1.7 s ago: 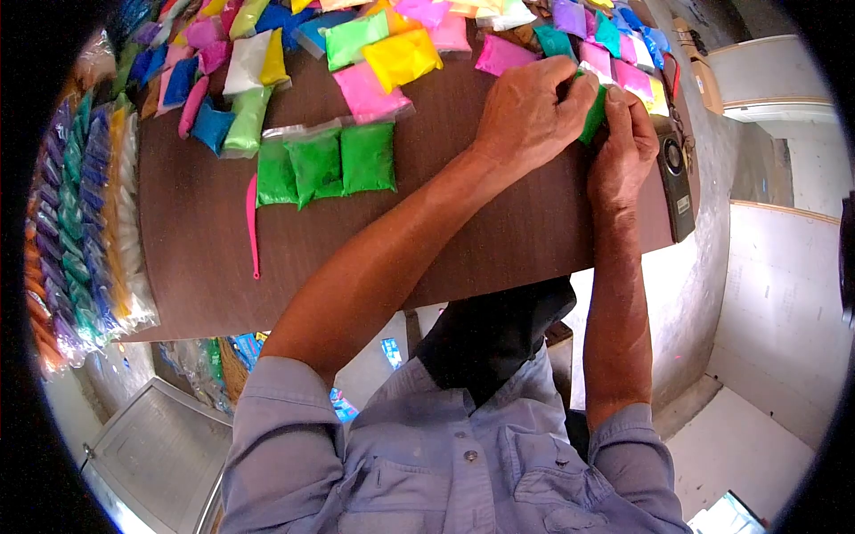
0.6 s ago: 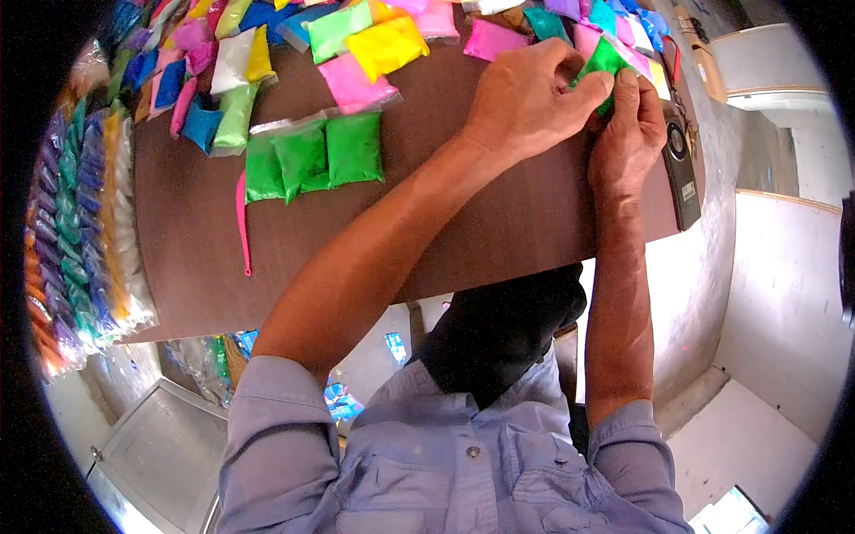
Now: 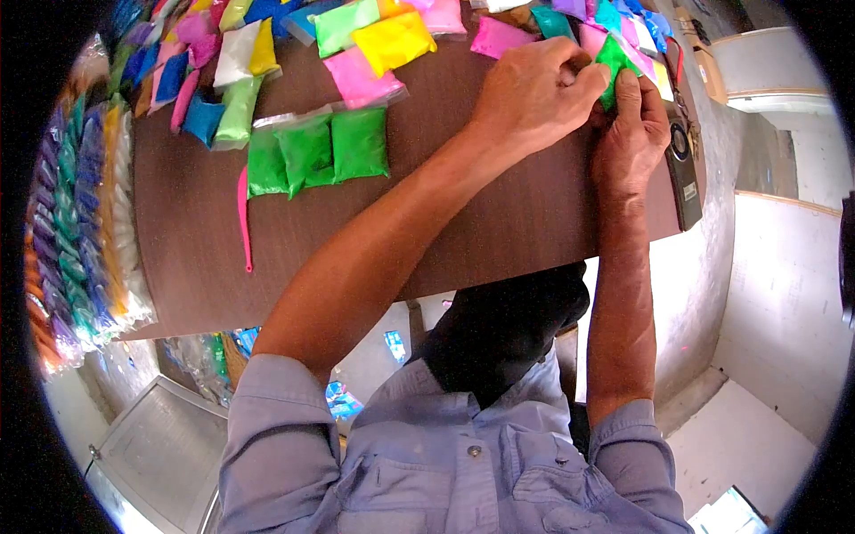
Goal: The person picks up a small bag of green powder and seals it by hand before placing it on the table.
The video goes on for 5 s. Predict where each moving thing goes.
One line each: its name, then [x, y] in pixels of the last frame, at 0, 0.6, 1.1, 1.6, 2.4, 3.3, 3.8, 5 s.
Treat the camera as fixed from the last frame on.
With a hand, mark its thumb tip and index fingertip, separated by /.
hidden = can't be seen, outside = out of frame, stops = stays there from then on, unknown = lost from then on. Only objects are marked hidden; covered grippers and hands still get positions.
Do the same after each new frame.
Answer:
small bag of green powder: [612, 67] [599, 66] [599, 74] [596, 82] [592, 95] [589, 97] [589, 98] [586, 90]
left hand: [603, 76]/[583, 71] [602, 72]/[577, 72] [606, 72]/[574, 76] [604, 72]/[570, 78] [597, 58]/[569, 73] [596, 60]/[572, 68] [591, 55]/[570, 66] [601, 56]/[561, 68]
right hand: [628, 73]/[614, 72] [618, 72]/[606, 69] [619, 75]/[605, 76] [618, 74]/[604, 76] stops

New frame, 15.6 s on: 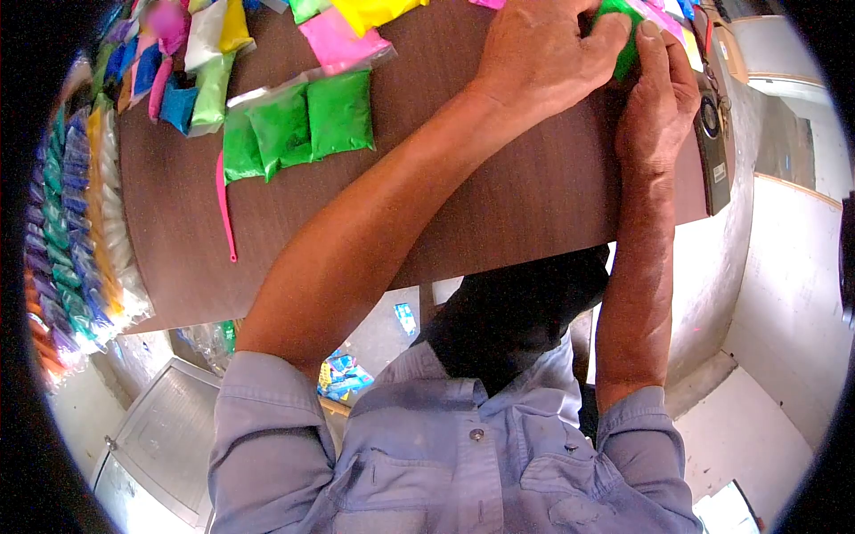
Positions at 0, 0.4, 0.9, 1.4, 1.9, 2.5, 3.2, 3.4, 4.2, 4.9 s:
small bag of green powder: [623, 35] [628, 29] [627, 30] [628, 28] [633, 29] [636, 28] [634, 22] [636, 18] [627, 22] [624, 34]

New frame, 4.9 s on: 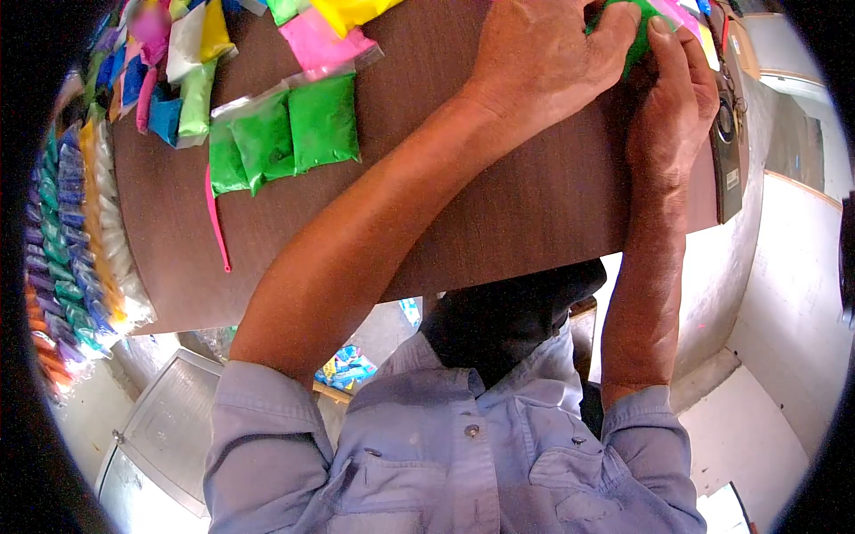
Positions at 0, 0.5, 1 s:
small bag of green powder: [637, 29] [634, 44] [634, 56]

